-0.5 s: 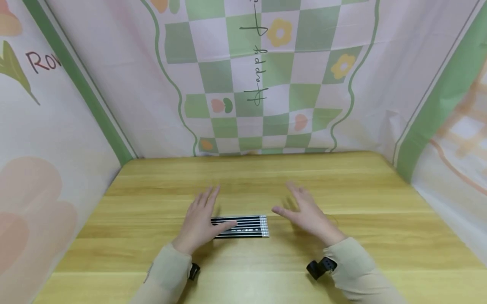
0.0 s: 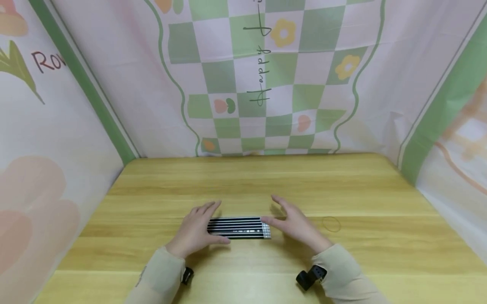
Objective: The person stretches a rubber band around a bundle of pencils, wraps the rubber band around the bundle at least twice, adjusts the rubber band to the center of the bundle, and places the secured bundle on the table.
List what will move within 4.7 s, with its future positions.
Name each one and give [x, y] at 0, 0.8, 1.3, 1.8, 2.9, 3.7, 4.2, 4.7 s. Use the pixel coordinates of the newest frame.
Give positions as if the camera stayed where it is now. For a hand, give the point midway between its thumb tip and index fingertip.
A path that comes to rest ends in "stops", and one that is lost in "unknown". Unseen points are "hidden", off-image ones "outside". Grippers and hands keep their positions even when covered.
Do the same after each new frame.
bundle of black striped pencils: [237, 227] [236, 227] [236, 229] [237, 229] [236, 229] [236, 229] [239, 225] [246, 209]
left hand: [236, 220] [229, 227] [227, 231] [227, 233] [226, 236] [226, 235] [226, 233] [238, 208]
right hand: [277, 205] [264, 224] [266, 228] [266, 230] [266, 232] [266, 232] [267, 224] [277, 207]

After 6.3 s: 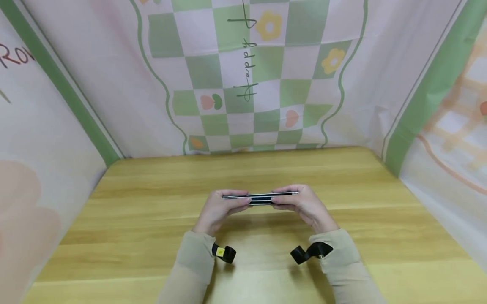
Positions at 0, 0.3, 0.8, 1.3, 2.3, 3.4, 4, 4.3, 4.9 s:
thin yellow rubber band: hidden hidden hidden hidden [314, 206] [298, 196] [291, 193] [289, 199] [289, 202]
right hand: [282, 197] [282, 196] [299, 187] [326, 205] [322, 201] [305, 191] [294, 187] stops

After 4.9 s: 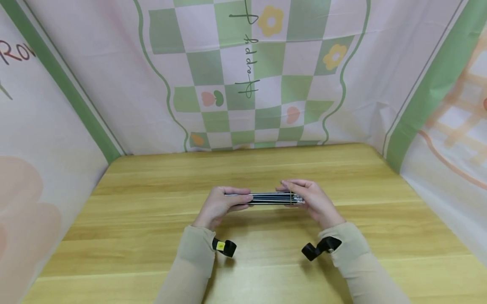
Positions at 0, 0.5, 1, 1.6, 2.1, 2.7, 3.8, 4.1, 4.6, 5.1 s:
bundle of black striped pencils: [265, 198] [267, 200] [263, 190] [260, 186] [258, 186] [260, 193] stops
thin yellow rubber band: [291, 198] [295, 199] [285, 185] [282, 179] [293, 177] [287, 190] [282, 194] stops
left hand: [260, 196] [261, 197] [255, 191] [251, 186] [249, 186] [252, 191] stops
right hand: [292, 182] [293, 183] [296, 175] [298, 179] [296, 176] [286, 188] [294, 188] [294, 189] [291, 194] [291, 192]

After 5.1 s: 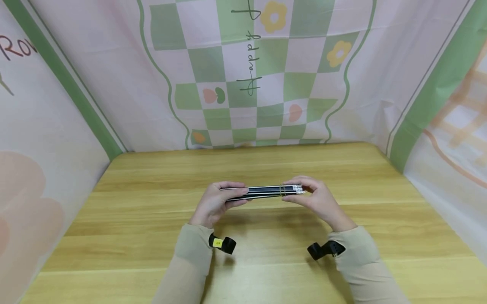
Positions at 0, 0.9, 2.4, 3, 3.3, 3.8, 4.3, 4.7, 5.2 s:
bundle of black striped pencils: [262, 192] [266, 195] [267, 197] [269, 199] [269, 199] [268, 198] [269, 197] [268, 199] [266, 202]
thin yellow rubber band: [282, 191] [282, 194] [279, 196] [279, 199] [279, 199] [277, 198] [273, 196] [271, 199] [273, 202]
left hand: [255, 189] [261, 192] [266, 194] [269, 195] [271, 196] [269, 195] [265, 193] [264, 198] [257, 201]
right hand: [292, 192] [289, 196] [287, 198] [285, 201] [283, 201] [282, 199] [293, 195] [293, 197] [292, 200]

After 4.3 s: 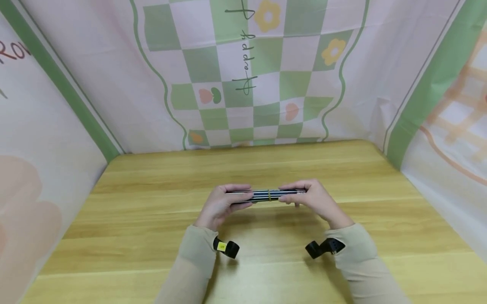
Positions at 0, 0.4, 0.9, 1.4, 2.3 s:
bundle of black striped pencils: [266, 196] [265, 198] [264, 201] [260, 205] [260, 205]
thin yellow rubber band: [269, 195] [268, 198] [270, 201] [268, 205] [267, 205]
left hand: [261, 192] [261, 197] [254, 200] [253, 206] [252, 206]
right hand: [290, 193] [290, 196] [289, 198] [285, 203] [286, 202]

